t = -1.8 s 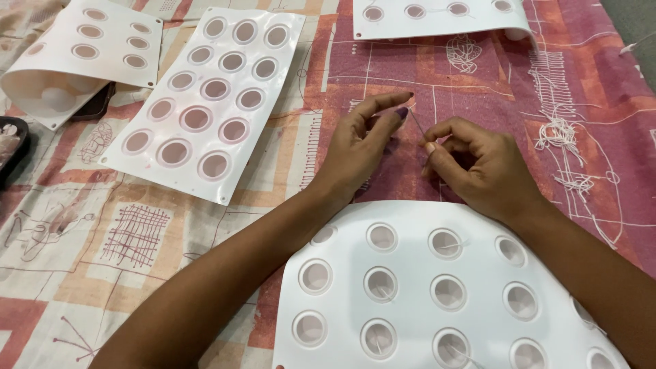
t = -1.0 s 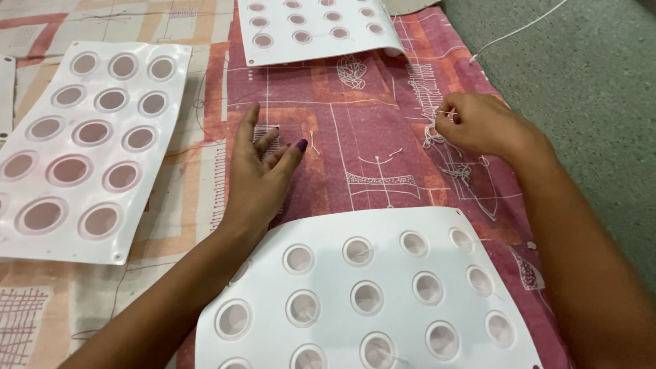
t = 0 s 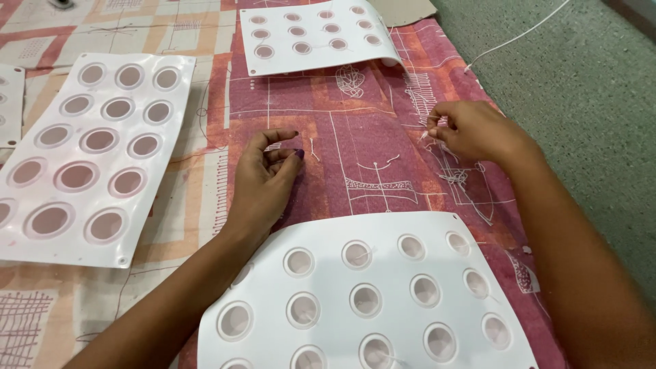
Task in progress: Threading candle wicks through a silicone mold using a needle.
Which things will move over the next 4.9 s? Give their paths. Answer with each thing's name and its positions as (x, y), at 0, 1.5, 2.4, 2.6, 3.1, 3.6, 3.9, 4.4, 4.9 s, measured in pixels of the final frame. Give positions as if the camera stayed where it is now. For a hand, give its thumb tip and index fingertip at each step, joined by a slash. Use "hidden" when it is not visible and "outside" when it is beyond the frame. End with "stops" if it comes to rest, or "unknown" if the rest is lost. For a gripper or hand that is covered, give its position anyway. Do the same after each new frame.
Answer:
short white wick: (425, 131) (347, 159) (338, 145) (342, 150) (334, 167) (334, 155) (326, 157) (335, 148) (329, 148)
left hand: (296, 159)/(293, 136) (338, 165)/(337, 140) (312, 150)/(322, 138) (334, 164)/(338, 157) (325, 151)/(328, 150) (332, 160)/(331, 142) (338, 167)/(342, 157) (325, 155)/(333, 153) (319, 149)/(326, 149)
right hand: (433, 134)/(434, 131) (353, 154)/(348, 158) (358, 148)/(355, 151) (360, 148)/(358, 151) (349, 169)/(344, 172) (357, 156)/(341, 152) (352, 163)/(344, 163) (366, 148)/(359, 152) (348, 169)/(343, 172)

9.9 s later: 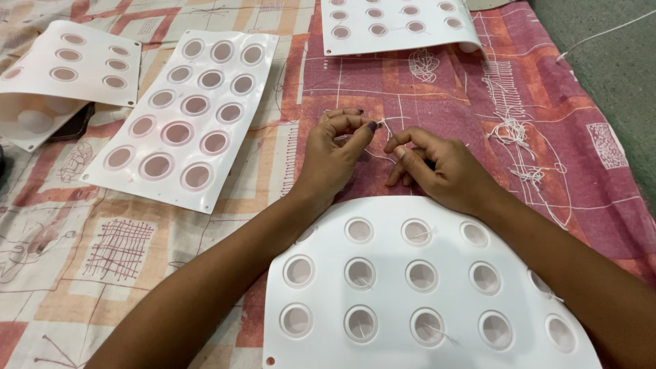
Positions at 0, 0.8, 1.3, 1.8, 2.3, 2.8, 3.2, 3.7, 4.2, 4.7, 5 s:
white silicone mold: (420, 277) (420, 277) (420, 277) (420, 277) (420, 277) (420, 277) (420, 277) (434, 282) (441, 309) (452, 315) (446, 315)
long metal needle: (392, 134) (391, 136) (393, 137) (395, 133) (402, 137) (405, 135) (414, 116) (505, 178) (521, 183) (424, 163) (428, 161)
short white wick: (382, 122) (383, 123) (383, 126) (383, 122) (395, 119) (394, 118) (411, 100) (484, 126) (501, 147) (437, 144) (439, 145)
left hand: (372, 127)/(376, 130) (374, 128)/(378, 129) (374, 130)/(379, 134) (369, 127)/(375, 122) (384, 133)/(392, 127) (383, 132)/(390, 130) (382, 130)/(385, 128) (362, 245)/(340, 187) (385, 244)/(405, 234) (376, 281)/(404, 259) (373, 283)/(401, 262)
right hand: (398, 153)/(388, 153) (398, 154)/(389, 157) (399, 152)/(392, 156) (404, 148)/(395, 153) (408, 148)/(399, 157) (413, 145)/(401, 156) (422, 135)/(409, 138) (504, 212)/(489, 178) (536, 236)/(513, 199) (415, 207)/(407, 191) (411, 207)/(406, 193)

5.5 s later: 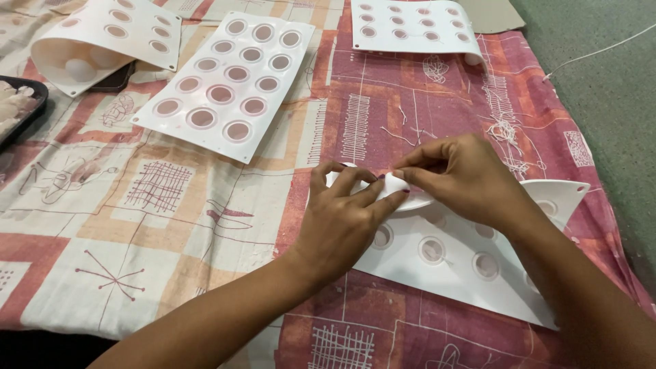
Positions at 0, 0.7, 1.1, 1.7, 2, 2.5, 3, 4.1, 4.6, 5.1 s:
white silicone mold: (443, 234) (439, 233) (441, 240) (445, 237) (445, 237) (442, 226) (438, 223) (430, 221) (424, 214) (414, 222)
long metal needle: (418, 148) (395, 169) hidden hidden hidden (393, 201) (390, 254) hidden hidden hidden
short white wick: (426, 133) hidden hidden hidden hidden hidden (380, 220) hidden hidden hidden
left hand: (385, 207)/(403, 191) (384, 189)/(389, 174) (389, 180)/(389, 171) (388, 179)/(385, 177) (389, 179)/(385, 176) (390, 183)/(388, 175) (394, 184)/(387, 177) (378, 185)/(373, 138) (381, 168)/(383, 152) (404, 139)/(401, 131)
right hand: (404, 174)/(402, 169) (424, 170)/(401, 165) (416, 202)/(417, 188) (407, 189)/(405, 184) (402, 192)/(405, 185) (400, 224)/(401, 215) (404, 281)/(401, 277) (540, 143)/(537, 138) (521, 137)/(519, 133) (497, 136)/(497, 130)

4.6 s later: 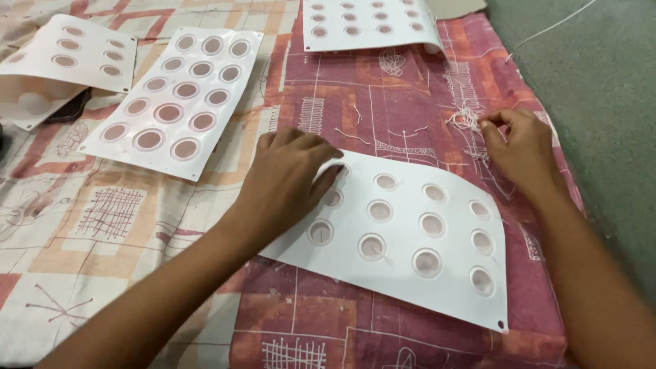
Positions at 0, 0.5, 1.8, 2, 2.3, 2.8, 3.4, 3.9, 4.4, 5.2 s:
white silicone mold: (383, 215) (387, 241) stops
long metal needle: hidden hidden hidden hidden hidden hidden (366, 141) (377, 151) stops
short white wick: (351, 136) (361, 131) (365, 173) hidden hidden hidden (358, 136) (363, 131) stops
left hand: (334, 172)/(335, 155) (362, 137)/(359, 130) (357, 189)/(362, 179) (360, 183)/(361, 166) (369, 179)/(369, 176) (355, 178)/(361, 170) (350, 145)/(360, 140) (351, 139)/(360, 137) (351, 138)/(359, 134) (354, 138)/(364, 137)
right hand: (486, 123)/(485, 118) (456, 125)/(456, 119) (370, 173)/(384, 171) (397, 182)/(410, 184) unknown

